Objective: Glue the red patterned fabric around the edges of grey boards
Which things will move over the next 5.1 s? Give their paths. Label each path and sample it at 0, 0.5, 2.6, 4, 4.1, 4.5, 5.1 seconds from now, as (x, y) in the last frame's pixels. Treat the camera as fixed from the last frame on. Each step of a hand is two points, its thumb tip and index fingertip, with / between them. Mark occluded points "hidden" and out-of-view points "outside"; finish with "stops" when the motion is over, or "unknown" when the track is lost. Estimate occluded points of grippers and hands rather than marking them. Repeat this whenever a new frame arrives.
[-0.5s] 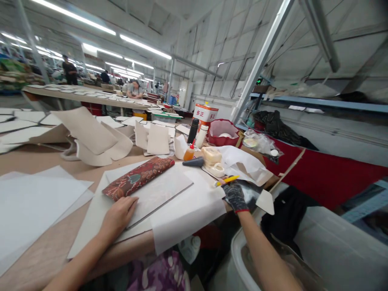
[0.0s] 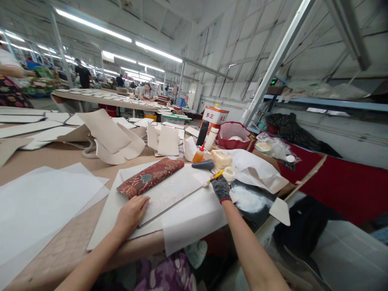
yellow-handled glue brush: (215, 177) (188, 187) (229, 187) (150, 213) (148, 216) (156, 210) (195, 185)
red patterned fabric with white backing: (167, 194) (167, 194) (153, 174) (150, 178) stops
left hand: (148, 203)/(150, 202) (147, 202)/(148, 200) (123, 185)/(126, 184) (138, 203)/(144, 199) (138, 203)/(144, 199) (139, 204)/(144, 199) (140, 212)/(141, 218)
right hand: (208, 174)/(209, 178) (185, 186)/(187, 186) (216, 185)/(217, 189) (145, 214)/(147, 213) (144, 214)/(146, 213) (157, 208)/(158, 206) (197, 180)/(196, 182)

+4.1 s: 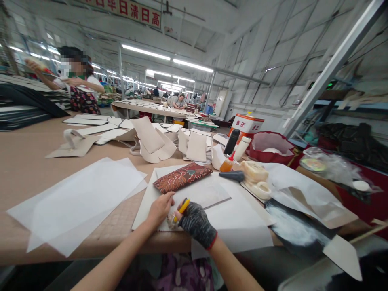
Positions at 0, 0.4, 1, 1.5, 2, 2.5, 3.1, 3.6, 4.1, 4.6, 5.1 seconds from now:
yellow-handled glue brush: (181, 211) (188, 208) (225, 193) (244, 189) (302, 215) (218, 201) (246, 186) (218, 195) (181, 211) (201, 203) (202, 201)
red patterned fabric with white backing: (199, 194) (199, 194) (200, 195) (205, 191) (184, 175) stops
left hand: (172, 198)/(176, 195) (172, 199)/(176, 196) (173, 206)/(173, 212) (176, 195)/(176, 199) (160, 178)/(160, 176) (177, 202)/(177, 202) (177, 202)/(174, 206) (174, 201)/(176, 200) (171, 199)/(174, 196) (175, 209)/(176, 208) (174, 207)/(175, 212)
right hand: (178, 209)/(179, 208) (189, 206)/(189, 205) (227, 188)/(226, 190) (240, 186)/(239, 187) (296, 210)/(297, 211) (210, 198)/(210, 198) (240, 185)/(241, 187) (209, 196)/(210, 197) (178, 209)/(180, 208) (198, 199)/(200, 200) (198, 200)/(199, 199)

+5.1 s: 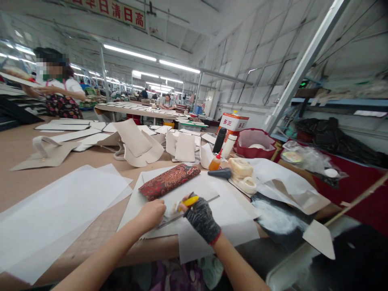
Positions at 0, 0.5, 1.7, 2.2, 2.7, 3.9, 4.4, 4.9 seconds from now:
yellow-handled glue brush: (188, 203) (186, 200) (262, 178) (244, 187) (221, 200) (227, 186) (224, 185) (187, 203)
red patterned fabric with white backing: (182, 196) (179, 198) (168, 180) stops
left hand: (160, 212)/(161, 217) (160, 212)/(161, 216) (165, 201)/(164, 203) (160, 207)/(166, 206) (164, 205)/(163, 211) (168, 204)/(166, 208) (168, 204)/(165, 208) (162, 203)/(165, 197)
right hand: (184, 202)/(185, 202) (178, 205)/(180, 204) (258, 175)/(259, 177) unknown

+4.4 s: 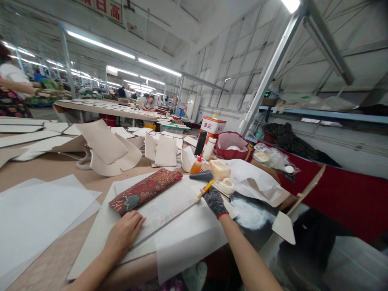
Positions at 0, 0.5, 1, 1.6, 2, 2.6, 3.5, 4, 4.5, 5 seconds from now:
yellow-handled glue brush: (205, 190) (167, 216) (146, 227) (167, 216) (199, 198) (240, 178) (255, 210) (269, 211) (171, 218) (210, 190)
red patterned fabric with white backing: (164, 209) (164, 209) (164, 209) (159, 210) (165, 208) (150, 187) (146, 192) stops
left hand: (145, 220)/(142, 225) (137, 220)/(142, 211) (133, 218)/(137, 209) (135, 240)/(138, 239) (137, 224)/(138, 230) (121, 196)/(122, 199) (144, 224)/(145, 219) (144, 224)/(145, 221) (140, 222)/(143, 219) (141, 221)/(143, 218)
right hand: (206, 187)/(207, 188) (162, 216)/(164, 216) (137, 231)/(142, 230) (164, 214)/(165, 214) (198, 197)/(199, 197) (235, 176)/(236, 178) (256, 205)/(257, 209) (259, 206)/(265, 211) (165, 218)/(167, 218) (204, 189)/(206, 191)

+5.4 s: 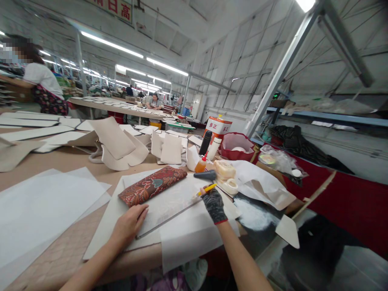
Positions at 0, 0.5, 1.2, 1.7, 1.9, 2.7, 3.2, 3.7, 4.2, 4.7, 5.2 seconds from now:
yellow-handled glue brush: (206, 191) (162, 215) (171, 207) (179, 211) (189, 201) (259, 205) (207, 191) (212, 188) (174, 208) (156, 214) (174, 204)
red patterned fabric with white backing: (170, 204) (170, 204) (163, 203) (165, 184) (158, 180) (153, 185) stops
left hand: (147, 210)/(149, 208) (139, 207)/(143, 204) (140, 227)/(143, 228) (138, 193)/(140, 192) (130, 192)/(131, 191) (149, 212)/(151, 210) (149, 213)/(151, 211) (149, 213)/(150, 211) (146, 213)/(151, 210) (139, 208)/(144, 203) (141, 228)/(144, 226)
right hand: (201, 188)/(203, 190) (153, 219)/(156, 218) (165, 209)/(168, 209) (170, 212)/(172, 211) (184, 199)/(185, 201) (252, 201)/(254, 205) (203, 189)/(205, 191) (211, 185)/(212, 187) (170, 208)/(171, 208) (147, 220)/(151, 219) (167, 207)/(170, 208)

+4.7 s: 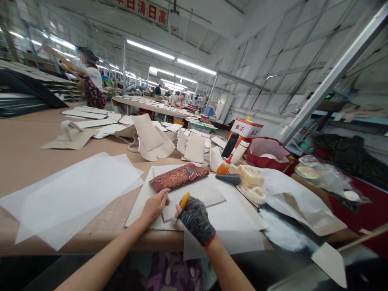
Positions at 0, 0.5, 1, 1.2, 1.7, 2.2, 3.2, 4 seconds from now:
yellow-handled glue brush: (182, 203) (198, 198) (226, 197) (226, 199) (238, 190) (299, 224) (240, 189) (178, 208)
red patterned fabric with white backing: (197, 192) (190, 195) (197, 193) (191, 177) (186, 175) (180, 175) stops
left hand: (167, 194)/(170, 191) (168, 211)/(169, 211) (169, 200)/(170, 203) (167, 180)/(167, 180) (161, 178)/(164, 170) (176, 200)/(176, 195) (176, 198)/(176, 197) (168, 192)/(171, 188)
right hand: (174, 205)/(177, 206) (191, 199)/(194, 200) (221, 193)/(223, 195) (217, 197)/(218, 199) (234, 187)/(234, 189) (294, 217)/(295, 221) (235, 187)/(237, 190) (174, 208)/(174, 207)

